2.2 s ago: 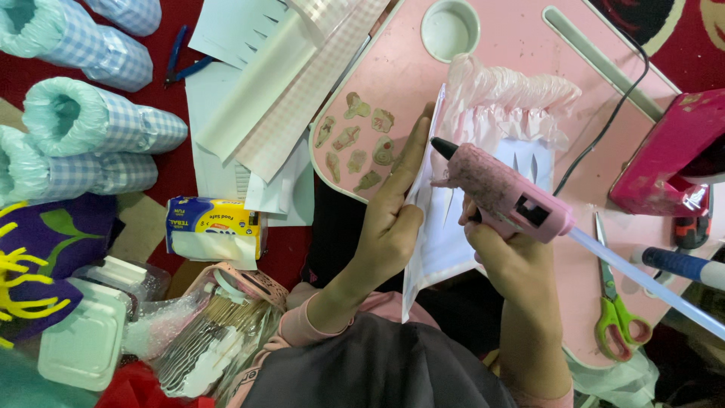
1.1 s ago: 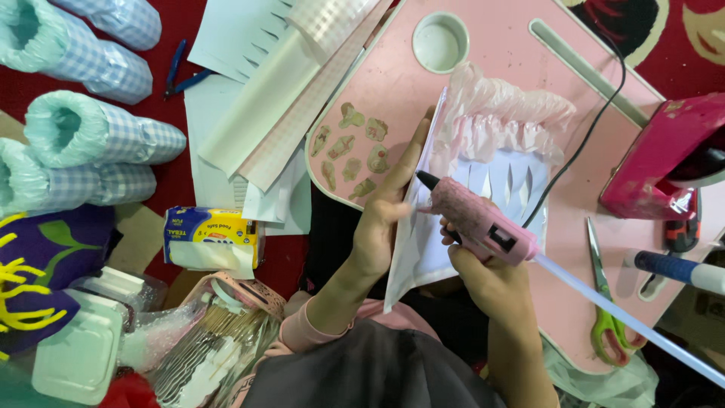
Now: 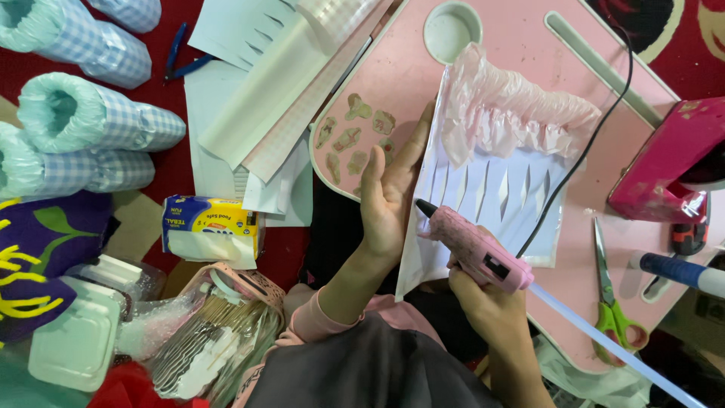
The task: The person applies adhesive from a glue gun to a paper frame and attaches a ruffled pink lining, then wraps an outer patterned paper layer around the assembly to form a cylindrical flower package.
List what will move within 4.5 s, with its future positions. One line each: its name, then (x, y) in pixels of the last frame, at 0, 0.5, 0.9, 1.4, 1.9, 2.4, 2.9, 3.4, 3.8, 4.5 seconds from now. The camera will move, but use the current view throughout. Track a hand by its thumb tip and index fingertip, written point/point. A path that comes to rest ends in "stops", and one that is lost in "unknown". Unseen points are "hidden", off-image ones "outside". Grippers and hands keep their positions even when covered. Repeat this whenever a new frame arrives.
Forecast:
pink hot glue gun: (473, 245) (468, 269) (465, 280) (461, 287) (458, 298) (458, 310) (492, 308) outside (639, 26) (591, 43)
pink gingham paper with ruffled lining: (496, 172) (492, 166) (494, 160) (492, 157) (493, 157) (492, 157) (486, 155) (495, 156) (479, 157) (417, 164)
left hand: (376, 152)/(441, 111) (372, 141)/(433, 107) (373, 134)/(429, 103) (374, 130)/(431, 97) (372, 126)/(430, 95) (375, 123)/(431, 91) (366, 121)/(422, 92) (359, 119)/(416, 91) (337, 113)/(393, 85) (266, 120)/(321, 82)
right hand: (460, 280)/(454, 271) (452, 295)/(450, 294) (450, 305)/(447, 296) (452, 315)/(436, 285) (454, 325)/(426, 296) (451, 335)/(446, 328) (482, 337)/(466, 295) (716, 170)/outside (631, 80)/(662, 66) (573, 91)/(591, 95)

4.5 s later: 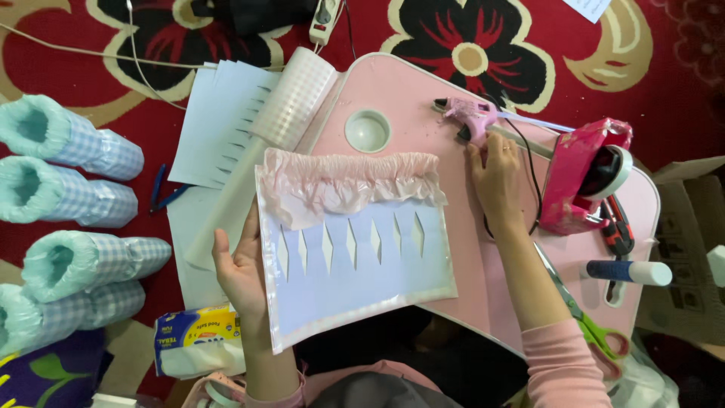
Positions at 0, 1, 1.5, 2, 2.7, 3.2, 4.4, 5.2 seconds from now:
pink gingham paper with ruffled lining: (353, 240) (387, 242) (400, 249) (402, 254) (430, 259) (431, 267) (426, 266) (422, 263)
left hand: (222, 238)/(264, 197) (268, 236)/(304, 195) (287, 235)/(323, 194) (290, 233)/(326, 196) (352, 239)/(378, 199) (392, 248)/(399, 209) (424, 239)/(429, 215) (422, 244)/(433, 218)
right hand: (473, 152)/(486, 152) (467, 270)/(470, 252) (470, 267)/(473, 247) (464, 262)/(463, 234) (469, 250)/(473, 238) (458, 235)/(463, 210) (445, 232)/(449, 199) (426, 234)/(440, 207)

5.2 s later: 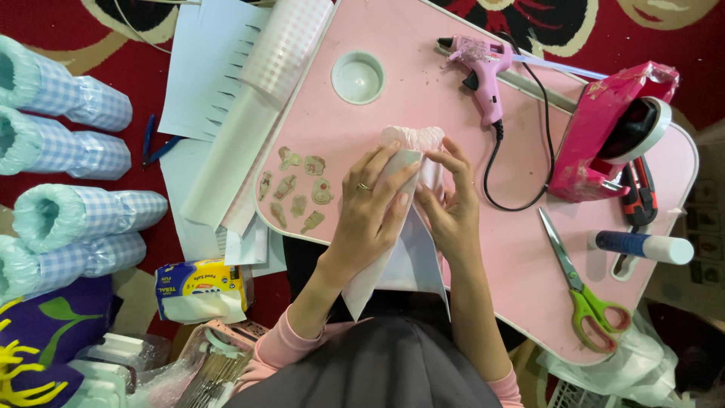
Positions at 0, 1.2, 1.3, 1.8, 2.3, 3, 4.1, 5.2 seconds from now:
pink gingham paper with ruffled lining: (406, 221) (410, 215) (410, 214) (412, 210) (416, 207) (417, 214) (425, 219) (430, 218)
left hand: (406, 200)/(420, 172) (400, 187)/(411, 163) (400, 186)/(411, 163) (404, 189)/(412, 160) (406, 191)/(411, 160) (405, 191)/(411, 156) (413, 189)/(421, 157) (412, 191)/(422, 158)
right hand: (413, 190)/(430, 159) (428, 189)/(453, 161) (430, 193)/(452, 166) (418, 253)/(433, 222) (441, 326)/(430, 342) (410, 309)/(409, 315) (410, 311)/(404, 337) (404, 309)/(413, 298)

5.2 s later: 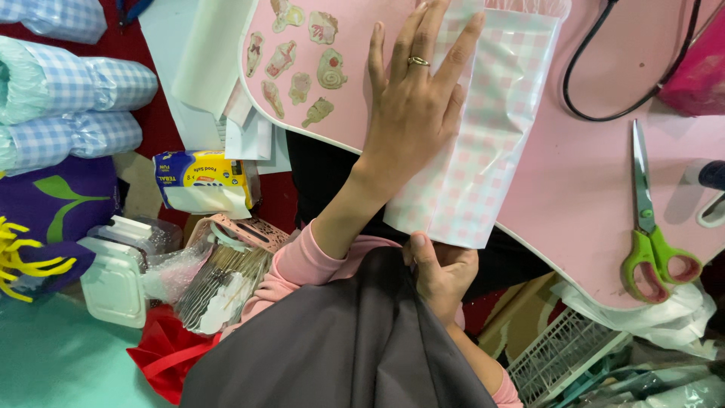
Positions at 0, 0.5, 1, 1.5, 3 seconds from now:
pink gingham paper with ruffled lining: (473, 122) (471, 120) (480, 119) (489, 123) (480, 119)
left hand: (454, 80)/(479, 24) (454, 83)/(479, 22) (458, 82)/(484, 24) (474, 91)/(487, 34) (460, 160)/(469, 105)
right hand: (419, 236)/(432, 223) (423, 232)/(420, 249) (448, 233)/(438, 258) (459, 236)/(458, 223) (461, 233)/(498, 186)

